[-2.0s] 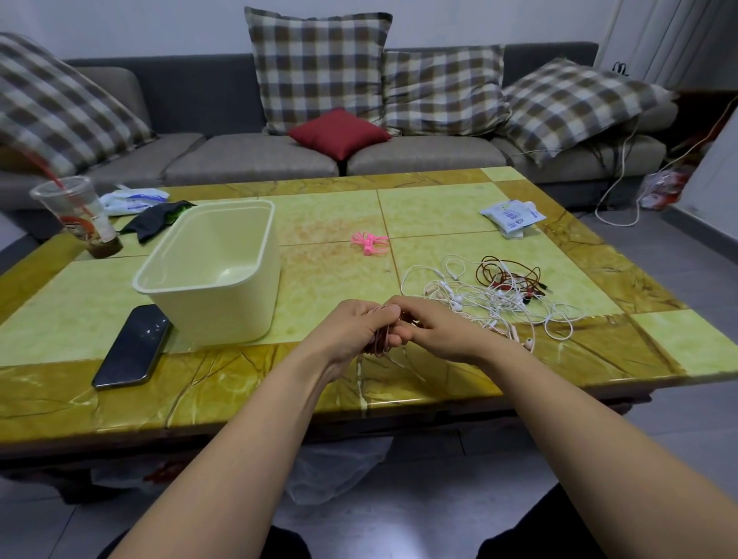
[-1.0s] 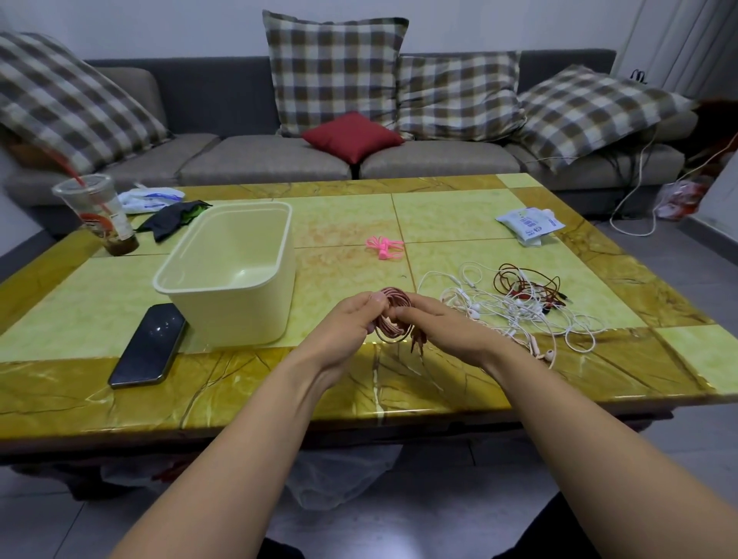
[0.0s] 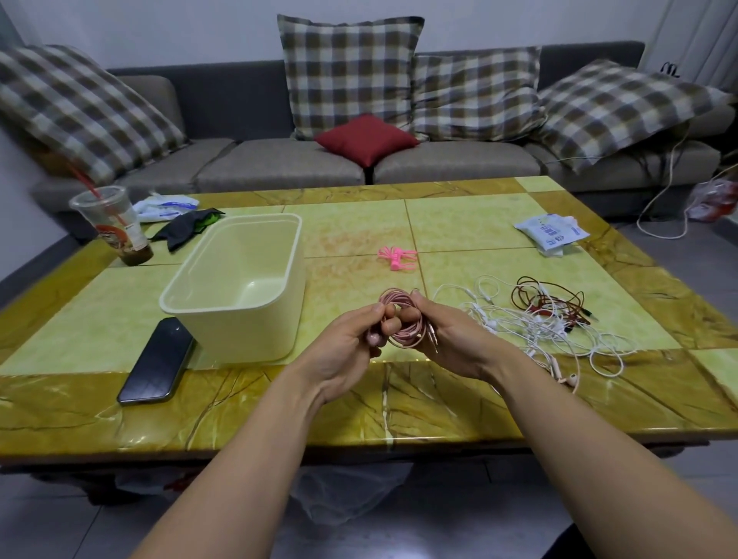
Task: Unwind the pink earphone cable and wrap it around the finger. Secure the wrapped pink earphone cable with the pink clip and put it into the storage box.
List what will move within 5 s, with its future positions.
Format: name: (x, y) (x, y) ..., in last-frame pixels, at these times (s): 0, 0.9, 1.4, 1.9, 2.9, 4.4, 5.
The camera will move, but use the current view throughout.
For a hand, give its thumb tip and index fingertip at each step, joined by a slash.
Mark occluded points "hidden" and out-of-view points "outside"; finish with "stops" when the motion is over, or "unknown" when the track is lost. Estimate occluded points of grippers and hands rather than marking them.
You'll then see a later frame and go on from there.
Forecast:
pink earphone cable: (404, 318) (397, 305) (376, 274) (365, 277) (369, 310) (369, 311) (386, 316)
bunch of pink clips: (397, 257) (397, 257) (387, 247) (397, 257) (404, 300) (404, 287) (404, 285)
left hand: (386, 307)/(399, 315) (387, 271)/(392, 296) (360, 256)/(370, 272) (350, 255)/(363, 274) (390, 297)/(387, 305) (386, 286)/(386, 300) (374, 296)/(382, 311)
right hand: (409, 293)/(378, 315) (396, 278)/(385, 304) (385, 246)/(385, 260) (393, 258)/(397, 262) (391, 304)/(385, 308) (411, 295)/(408, 291) (416, 284)/(411, 286)

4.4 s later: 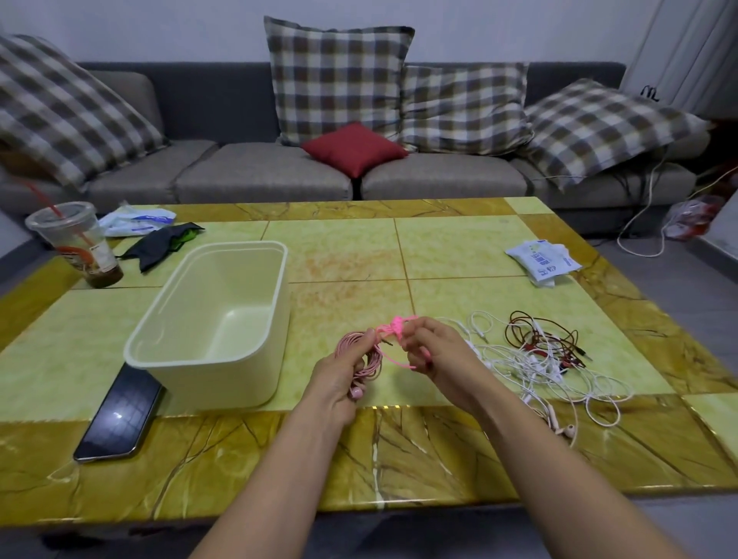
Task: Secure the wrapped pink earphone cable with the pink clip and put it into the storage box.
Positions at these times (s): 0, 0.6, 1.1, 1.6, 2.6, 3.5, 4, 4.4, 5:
pink earphone cable: (360, 356) (378, 364) (390, 378) (391, 379) (395, 389) (401, 384) (402, 378) stops
left hand: (379, 331)/(378, 343) (366, 341)/(374, 360) (380, 352)/(389, 367) (379, 347)/(376, 371) (406, 360)/(408, 387) (404, 369)/(405, 358) (397, 371)/(396, 392) (396, 366)/(395, 377) (397, 362)/(397, 374)
right hand: (406, 339)/(402, 337) (412, 330)/(406, 330) (411, 323)/(404, 313) (393, 360)/(399, 363) (396, 366)/(402, 385) (404, 382)/(396, 388) (412, 383)/(407, 373) (401, 377)/(399, 353) (406, 379)/(415, 384)

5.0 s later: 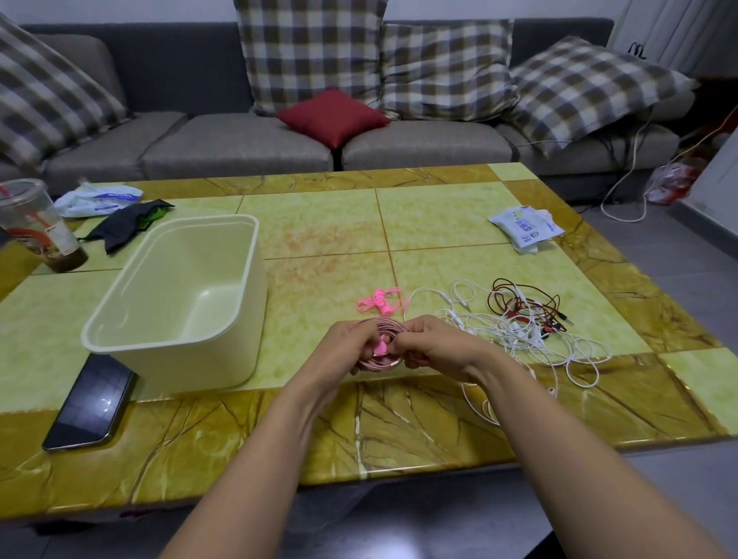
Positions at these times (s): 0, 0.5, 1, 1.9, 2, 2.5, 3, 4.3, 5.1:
pink earphone cable: (379, 346) (379, 352) (376, 353) (378, 382) (377, 376) (378, 356) (374, 359) stops
pink cable clip: (381, 348) (371, 353) (370, 343) (375, 367) (373, 358) (381, 354) (378, 358) (395, 367) (401, 375)
left hand: (376, 334)/(376, 346) (366, 324)/(372, 344) (361, 323)/(369, 347) (379, 339)/(371, 369) (380, 341)/(367, 363) (379, 320)/(372, 347) (381, 327)/(386, 355) (389, 340)/(394, 358) (390, 350)/(389, 368)
right hand: (387, 351)/(396, 355) (375, 360)/(379, 362) (394, 351)/(372, 335) (375, 330)/(383, 342) (379, 329)/(388, 342) (387, 328)/(388, 331) (373, 352)/(380, 357) (379, 349)/(384, 361) (386, 357)/(390, 364)

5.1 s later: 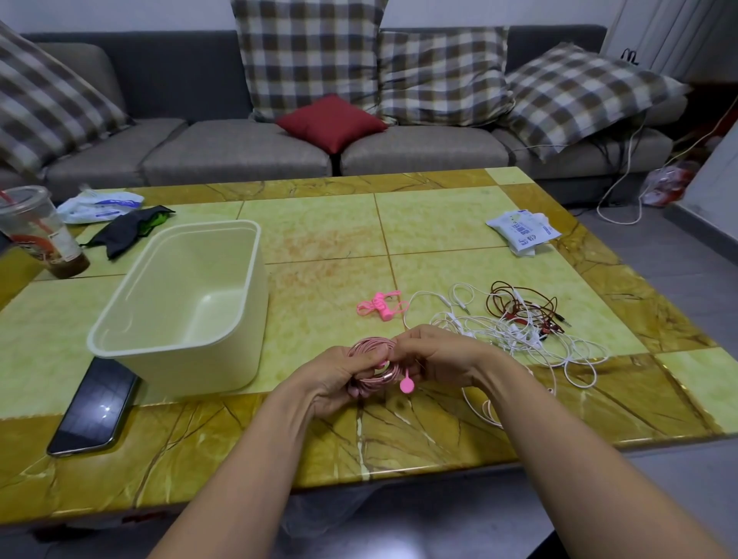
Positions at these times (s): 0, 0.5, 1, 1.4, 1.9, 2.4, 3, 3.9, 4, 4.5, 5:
pink earphone cable: (375, 364) (377, 359) (379, 355) (379, 357) (385, 366) (386, 361) (384, 356) (381, 362) (382, 363) (381, 357) (370, 344)
pink cable clip: (402, 377) (407, 376) (403, 370) (394, 363) (398, 364) (399, 360) (389, 336) (384, 335) (385, 336) (378, 329) (358, 317)
left hand: (391, 352)/(390, 371) (395, 352)/(392, 368) (388, 357)/(397, 355) (371, 320)/(382, 356) (382, 333)/(388, 359) (382, 332)/(390, 334) (399, 332)/(386, 337) (397, 331)/(383, 339) (397, 332)/(386, 342) (382, 326)/(374, 336) (364, 308)/(356, 317)
right hand: (387, 360)/(391, 366) (386, 357)/(395, 366) (383, 354)/(388, 363) (383, 353)/(390, 364) (386, 355)/(393, 366) (389, 352)/(398, 364) (393, 331)/(395, 357) (411, 360)/(392, 365) (409, 363)/(392, 366) (395, 329)/(409, 339) (368, 339)/(371, 338)

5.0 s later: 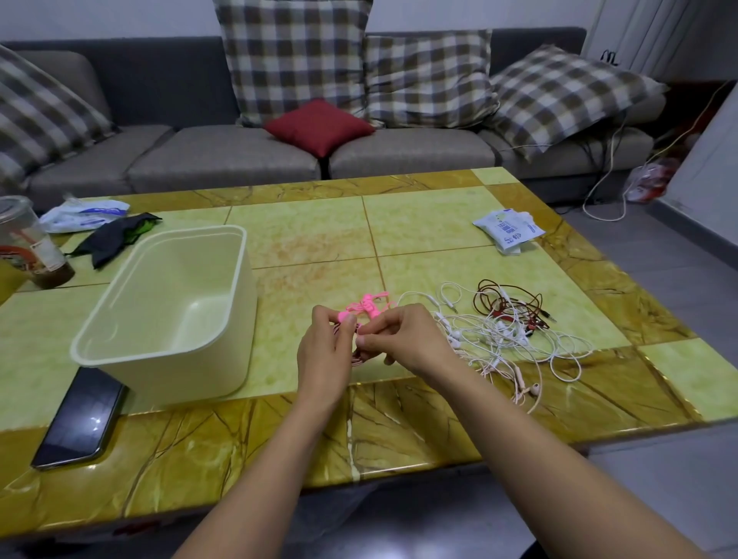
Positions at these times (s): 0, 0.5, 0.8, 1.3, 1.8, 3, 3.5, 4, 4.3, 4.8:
pink earphone cable: (357, 345) (360, 339) (365, 341) (370, 345) (379, 351) (371, 347) (366, 351) (363, 357) (366, 357) (372, 354)
pink cable clip: (345, 318) (354, 311) (358, 313) (366, 322) (376, 327) (369, 319) (377, 323) (368, 328) stops
left hand: (350, 309)/(344, 319) (358, 309)/(357, 319) (362, 310)/(364, 322) (376, 320)/(368, 327) (388, 328)/(377, 320) (376, 319)/(376, 333) (363, 314)/(376, 320) (354, 311)/(380, 307) (359, 310)/(384, 308) (359, 313)/(383, 313)
right hand: (356, 340)/(359, 339) (363, 336)/(370, 334) (364, 329)/(368, 312) (376, 327)/(368, 332) (380, 334)/(383, 334) (381, 312)/(376, 309) (378, 324)/(373, 314) (368, 329)/(365, 319) (367, 322)/(363, 320) (367, 319)/(364, 318)

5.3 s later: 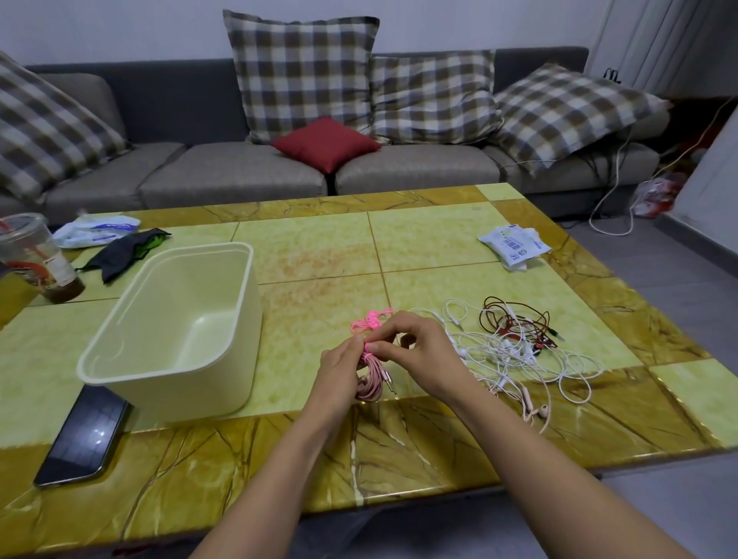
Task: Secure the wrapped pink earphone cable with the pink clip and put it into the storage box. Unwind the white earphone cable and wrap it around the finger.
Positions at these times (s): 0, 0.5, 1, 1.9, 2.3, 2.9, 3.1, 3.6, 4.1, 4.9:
pink earphone cable: (370, 378) (370, 381) (366, 378) (373, 371) (358, 360) (210, 294) (209, 308) (207, 342) stops
pink cable clip: (368, 349) (368, 348) (365, 348) (369, 336) (356, 326) (190, 270) (197, 288) (214, 329) stops
bunch of pink clips: (371, 320) (371, 320) (371, 320) (371, 320) (371, 320) (371, 320) (371, 320) (371, 320) (373, 312) (344, 298)
white earphone cable: (496, 354) (496, 354) (496, 354) (496, 354) (496, 354) (496, 354) (496, 354) (496, 354) (496, 354) (477, 373)
left hand: (361, 333)/(386, 332) (366, 344)/(378, 365) (371, 358)/(374, 359) (371, 338)/(379, 359) (360, 327)/(359, 345) (175, 276)/(178, 267) (208, 321)/(209, 338) (349, 315)/(347, 299) (373, 314)/(368, 295) (403, 331)/(414, 340)
right hand: (364, 346)/(364, 340) (365, 347)/(365, 334) (363, 346)/(366, 349) (366, 333)/(364, 342) (354, 324)/(352, 327) (245, 312)/(249, 300) (231, 332)/(226, 320) (382, 340)/(370, 349) (421, 346)/(417, 328) (453, 350)/(451, 346)

